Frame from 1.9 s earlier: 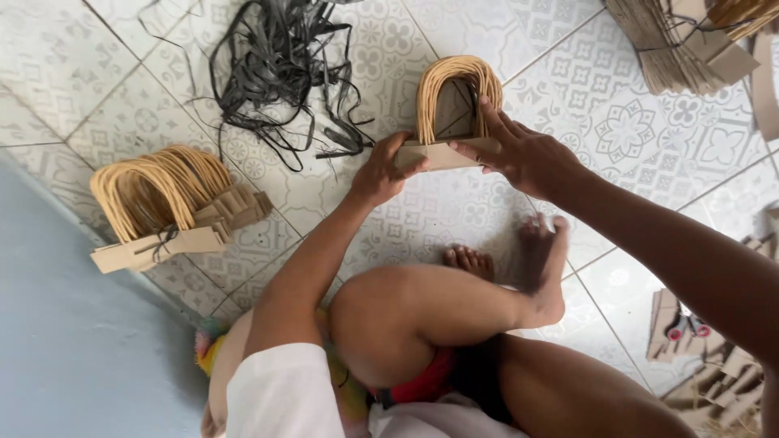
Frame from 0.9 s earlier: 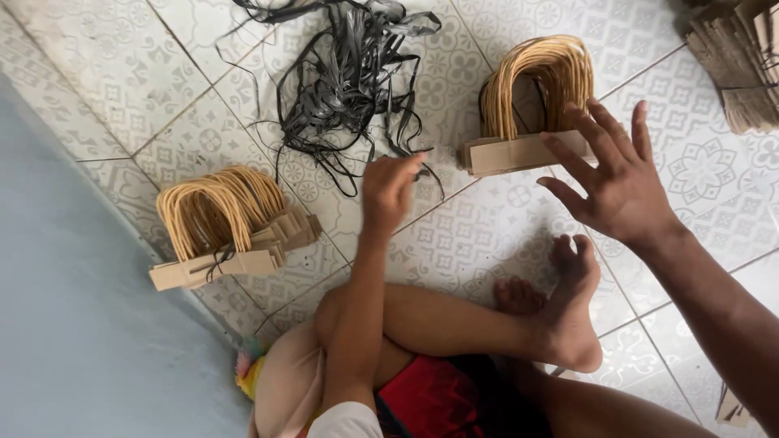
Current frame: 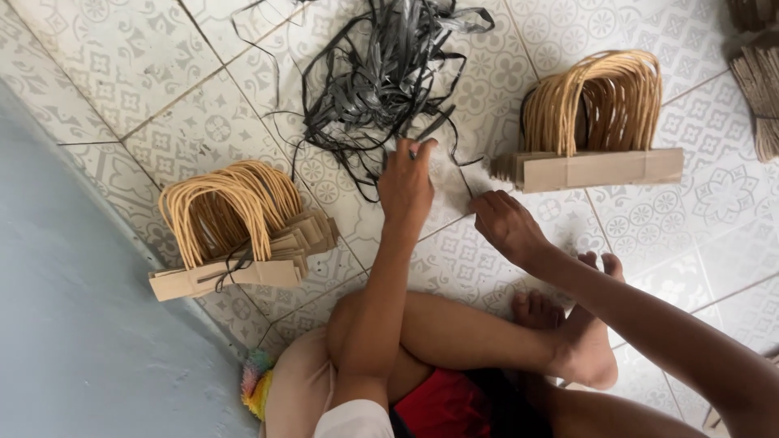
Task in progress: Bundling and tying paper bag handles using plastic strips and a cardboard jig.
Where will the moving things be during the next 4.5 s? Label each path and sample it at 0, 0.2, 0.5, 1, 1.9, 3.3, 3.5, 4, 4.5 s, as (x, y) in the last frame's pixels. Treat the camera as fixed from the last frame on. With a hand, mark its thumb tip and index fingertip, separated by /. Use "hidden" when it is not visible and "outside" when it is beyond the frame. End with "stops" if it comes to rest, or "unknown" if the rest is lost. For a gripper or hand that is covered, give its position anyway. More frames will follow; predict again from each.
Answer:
black and pink scissors: (766, 403) (766, 403) (766, 403) (766, 403) (766, 403) (502, 224) (470, 256) (476, 247) (493, 158)
thin black plastic tie strip: (460, 164) (458, 191) (489, 206) (411, 237) (411, 237) (409, 219) (435, 257) (442, 232) (397, 202)
tangled pile of black plastic strips: (380, 79) (372, 82) (398, 94) (413, 47) stops
left hand: (425, 171)/(433, 147) (432, 167)/(434, 124) (443, 151)/(447, 148) (383, 203)/(399, 193) (455, 169)/(455, 132) (388, 189)/(396, 177) (404, 230)/(429, 215) (434, 218)/(440, 217) (383, 170)/(387, 162)
right hand: (484, 208)/(472, 205) (484, 250)/(485, 250) (544, 273)/(558, 265) (519, 213)/(518, 202) (497, 166)/(489, 150) (499, 246)/(494, 232) (474, 277)/(467, 265) (476, 272)/(453, 239) (446, 200)/(462, 166)

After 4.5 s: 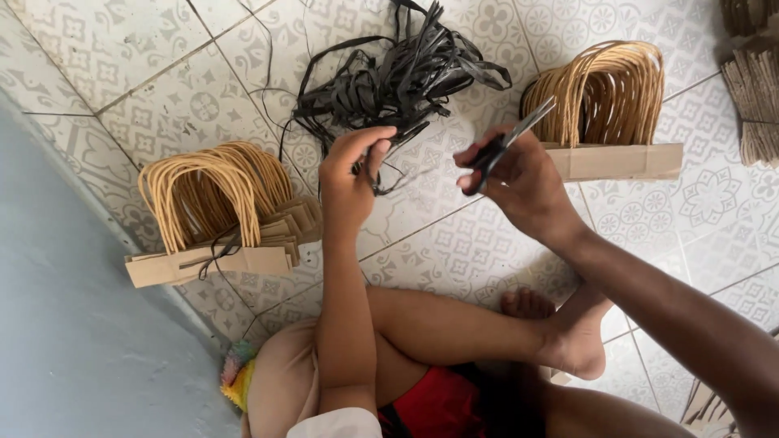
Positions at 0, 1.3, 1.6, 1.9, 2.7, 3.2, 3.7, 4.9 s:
black and pink scissors: (504, 144) outside (369, 62) (365, 85) (683, 152) (761, 224) (571, 296) (308, 78)
thin black plastic tie strip: (408, 180) (396, 83) (339, 37) (329, 57) (446, 151) (510, 172) (458, 222) (444, 180)
looped black plastic strip: hidden hidden hidden hidden (320, 60) (339, 72) (352, 91) (297, 80)
left hand: (393, 144)/(399, 135) (400, 147)/(374, 106) (402, 133)/(377, 98) (371, 124)/(342, 100) (323, 111)/(333, 98) (319, 107)/(329, 100) (315, 102)/(331, 92) (312, 121)/(372, 120)
right hand: (459, 182)/(478, 146) (394, 1)/outside (383, 69)/(372, 46) (388, 98)/(376, 72) (619, 216)/(624, 154) (769, 220)/outside (593, 306)/(562, 282) (328, 110)/(323, 98)

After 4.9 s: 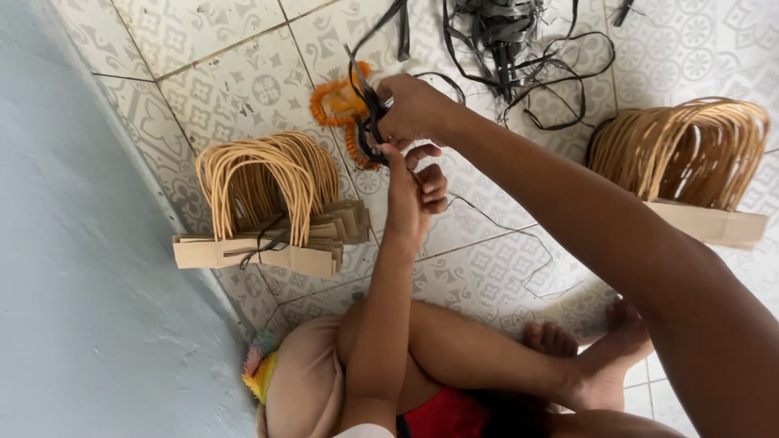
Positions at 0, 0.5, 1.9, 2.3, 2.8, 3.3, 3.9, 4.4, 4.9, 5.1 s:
black and pink scissors: (380, 107) (414, 35) (399, 57) (407, 70) (421, 83) (439, 56) stops
thin black plastic tie strip: (499, 226) (491, 231) (498, 228) (497, 230) (517, 242) (504, 214) (511, 198) (518, 204) (528, 210) (532, 211)
looped black plastic strip: (371, 109) (388, 74) (379, 43) stops
left hand: (375, 150)/(434, 155) (412, 161)/(422, 161) (441, 161)/(452, 162) (451, 161)/(463, 164) (449, 165)/(461, 164) (426, 172)/(437, 169) (395, 164)/(385, 158) (422, 195)/(417, 170) (471, 227)/(454, 179) (471, 229)/(454, 181)
right hand: (387, 135)/(382, 120) (399, 62)/(428, 43) (443, 55)/(401, 18) (455, 83)/(458, 80) (473, 110)/(460, 104) (555, 252)/(542, 255) (626, 241)/(621, 237) (626, 250)/(625, 241) (645, 255)/(645, 249) (657, 258)/(656, 253)

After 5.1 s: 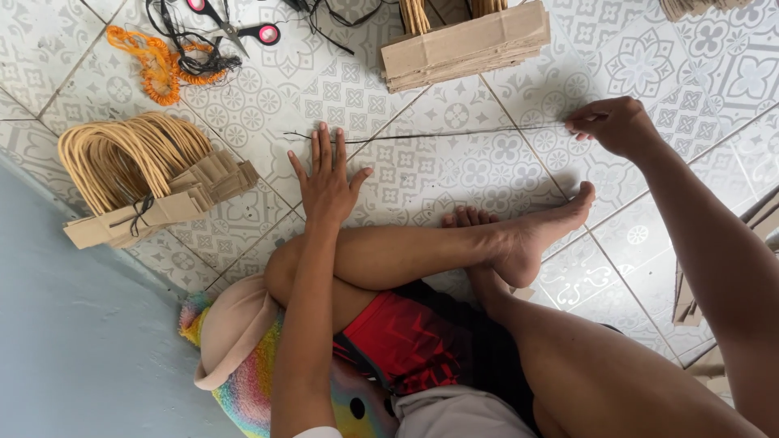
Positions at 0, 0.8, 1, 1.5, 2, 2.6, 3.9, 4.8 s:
stack of paper bag handles: (463, 39) (463, 39) (463, 39) (460, 14) (455, 15) (450, 35) (476, 142) (472, 125)
left hand: (370, 168)/(339, 132) (474, 123)/(450, 127) (476, 71)/(444, 109) (476, 87)/(462, 91) (472, 97)/(466, 104) (442, 111)/(435, 103) (448, 154)/(420, 139) (463, 152)/(429, 110)
right hand: (573, 129)/(573, 125) outside outside (441, 3)/outside outside (464, 1)/outside (493, 152)/(497, 143) (491, 157)/(483, 154)

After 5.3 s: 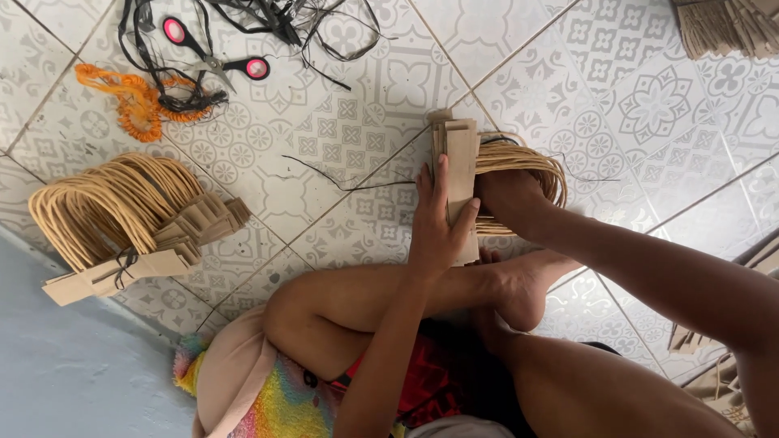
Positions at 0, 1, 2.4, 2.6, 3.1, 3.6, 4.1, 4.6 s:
thin black plastic tie strip: (387, 185) (388, 189) (391, 202) (391, 206) (398, 207) (395, 196) (399, 200) (428, 210)
left hand: (483, 203)/(442, 152) (481, 199)/(443, 152) (479, 199)/(442, 152) (477, 199)/(442, 153) (483, 204)/(444, 153) (346, 177)/(334, 184) (344, 176)/(340, 180) (391, 187)/(368, 180)
right hand: (493, 184)/(492, 186) (491, 186)/(500, 197) (500, 219)/(481, 192) (511, 223)/(488, 209) (501, 218)/(485, 219) (474, 225)/(465, 218) (467, 223)/(462, 218) (467, 214)/(473, 191)

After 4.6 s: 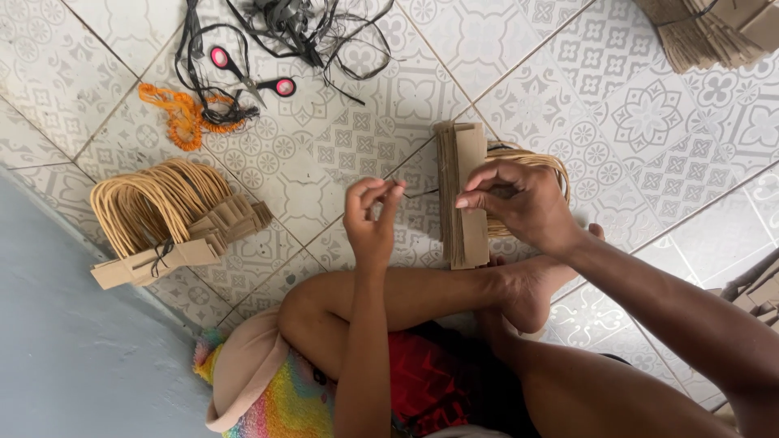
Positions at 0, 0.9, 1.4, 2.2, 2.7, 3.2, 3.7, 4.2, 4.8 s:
thin black plastic tie strip: (424, 193) (449, 192) (446, 193) (465, 204) (462, 197) (466, 195) (457, 197) (460, 200) (467, 191)
left hand: (396, 184)/(377, 179) (452, 194)/(436, 195) (440, 201)/(434, 165) (452, 200)/(464, 202) (450, 180)/(463, 200) (452, 182)/(452, 181) (401, 177)/(405, 181) (402, 191)/(400, 179) (424, 188)/(469, 183)
right hand: (463, 202)/(468, 182) (452, 202)/(444, 193) (452, 188)/(447, 188) (490, 219)/(483, 219) (469, 205)/(475, 207) (483, 211)/(480, 211) (501, 208)/(501, 205) (491, 207)/(491, 206) (494, 197)/(493, 197)

